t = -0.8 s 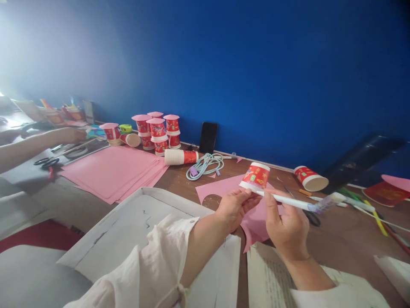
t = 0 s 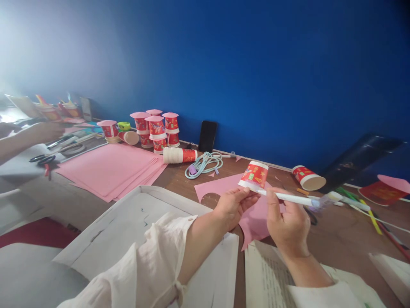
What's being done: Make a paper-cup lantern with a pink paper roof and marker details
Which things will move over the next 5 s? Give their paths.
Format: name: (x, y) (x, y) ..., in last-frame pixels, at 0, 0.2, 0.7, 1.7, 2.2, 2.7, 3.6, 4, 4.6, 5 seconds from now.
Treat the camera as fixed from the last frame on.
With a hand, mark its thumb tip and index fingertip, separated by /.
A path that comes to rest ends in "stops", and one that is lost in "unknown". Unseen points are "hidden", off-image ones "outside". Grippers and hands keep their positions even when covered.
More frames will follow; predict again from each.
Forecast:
white marker pen: (290, 198) (301, 203) (295, 201) (294, 199) (296, 201) (290, 200) (286, 200) stops
left hand: (250, 188)/(254, 188) (248, 188)/(251, 186) (249, 189)/(254, 188) (249, 190)/(256, 189) (250, 190)/(255, 188) (254, 191)/(258, 191) (262, 191)/(261, 195) (264, 196)/(263, 200) (261, 197)/(263, 201) (261, 198)/(262, 202)

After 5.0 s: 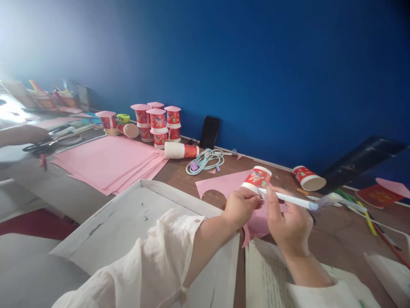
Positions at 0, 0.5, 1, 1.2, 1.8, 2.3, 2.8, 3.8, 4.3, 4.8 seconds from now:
white marker pen: (288, 198) (290, 198) (292, 198) (291, 198) (290, 198) (290, 199) (292, 198) (299, 201) (289, 198) (290, 199)
left hand: (264, 196)/(264, 200) (263, 198)/(265, 203) (262, 198)/(265, 204) (262, 198)/(264, 203) (262, 199)/(264, 205) (261, 199)/(263, 204) (261, 199)/(263, 204) (263, 189)/(262, 192) stops

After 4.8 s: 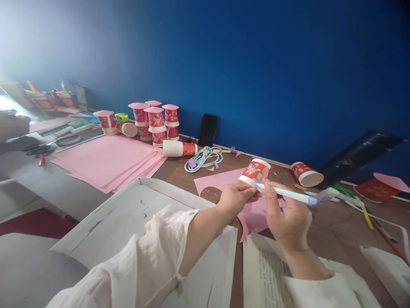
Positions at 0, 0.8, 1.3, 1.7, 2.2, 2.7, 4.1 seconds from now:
white marker pen: (286, 193) (283, 193) (283, 194) (283, 192) (285, 192) (305, 195) (284, 191)
left hand: (261, 186)/(260, 189) (260, 186)/(260, 189) (256, 184)/(257, 187) (260, 184)/(258, 188) (259, 184)/(258, 188) (251, 182)/(254, 184) (254, 182)/(256, 186)
right hand: (267, 188)/(266, 183) (266, 188)/(265, 181) (266, 187)/(265, 180) (264, 187)/(263, 183) (266, 187)/(265, 181) (279, 186)/(278, 180) (264, 187)/(263, 181)

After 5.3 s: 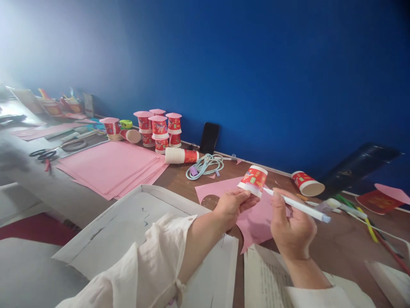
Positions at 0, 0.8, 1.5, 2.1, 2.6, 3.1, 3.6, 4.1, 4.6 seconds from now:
red patterned paper cup: (253, 181) (254, 181) (242, 168) (237, 174) stops
white marker pen: (297, 205) (283, 202) (293, 205) (279, 206) (271, 208) (271, 208) (284, 210) (277, 209) (277, 204)
small light blue marker cap: (217, 174) (217, 174) (217, 174) (217, 174) (225, 177) (234, 181) (247, 186) (251, 191) (254, 191)
left hand: (250, 191)/(255, 192) (254, 191)/(257, 195) (236, 178)/(238, 180) (230, 182)/(232, 183) (220, 169)/(218, 171) (224, 162)/(218, 161) (246, 181)/(244, 182) (251, 184)/(248, 186) (259, 189)/(249, 191)
right hand: (275, 197)/(274, 190) (265, 197)/(264, 191) (281, 199)/(284, 186) (270, 200)/(270, 188) (262, 202)/(261, 190) (262, 201)/(260, 190) (276, 197)/(270, 199) (271, 197)/(266, 200) (272, 195)/(267, 199)

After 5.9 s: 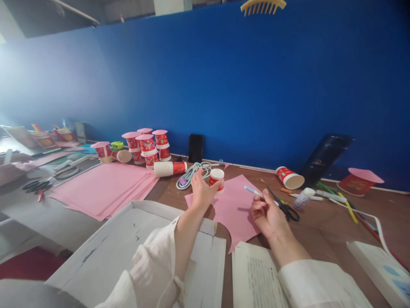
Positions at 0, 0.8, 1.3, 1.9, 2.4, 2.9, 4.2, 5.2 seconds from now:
red patterned paper cup: (217, 179) (217, 179) (221, 178) (231, 185) (250, 185) (262, 200) (226, 182) (226, 186)
white marker pen: (264, 197) (260, 198) (261, 197) (265, 201) (269, 203) hidden (273, 196) (270, 195)
left hand: (221, 181)/(204, 168) (222, 186)/(211, 175) (217, 176)/(218, 176) (228, 190)/(232, 179) (226, 185)/(229, 175) (240, 197)/(237, 204) (227, 197)/(231, 193) (224, 200)/(224, 200)
right hand: (262, 187)/(261, 194) (257, 189)/(256, 194) (258, 189)/(258, 194) (252, 192)/(251, 191) (253, 198)/(257, 197) (254, 194)/(254, 195) (274, 187)/(267, 187) (271, 188)/(263, 188)

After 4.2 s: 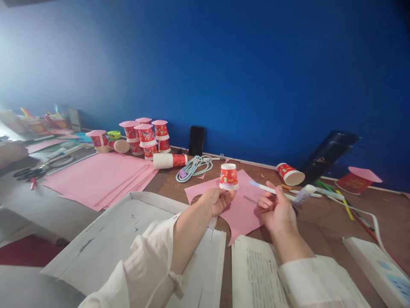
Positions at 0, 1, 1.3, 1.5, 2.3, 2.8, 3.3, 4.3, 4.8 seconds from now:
red patterned paper cup: (229, 176) (229, 181) (229, 181) (229, 181) (229, 181) (229, 181) (226, 182) (251, 181) (243, 182)
white marker pen: (275, 192) (272, 191) (270, 190) (266, 191) (267, 187) (279, 193) (242, 180) (268, 185) (266, 185)
small light blue marker cap: (254, 184) (250, 183) (249, 187) (244, 194) (253, 197) (207, 172) (207, 177) (206, 187) (206, 187)
left hand: (228, 191)/(232, 187) (225, 194)/(225, 194) (235, 185)/(232, 186) (248, 197)/(239, 197) (255, 203)/(246, 207) (210, 174)/(207, 180) (214, 177)/(208, 176) (230, 169)/(253, 176) (229, 170)/(249, 174)
right hand: (277, 183)/(269, 183) (274, 183)/(265, 184) (272, 182)/(263, 185) (268, 182)/(258, 187) (266, 181)/(261, 186) (265, 183)/(267, 180) (222, 181)/(240, 171) (261, 179)/(264, 175) (253, 181)/(265, 170)

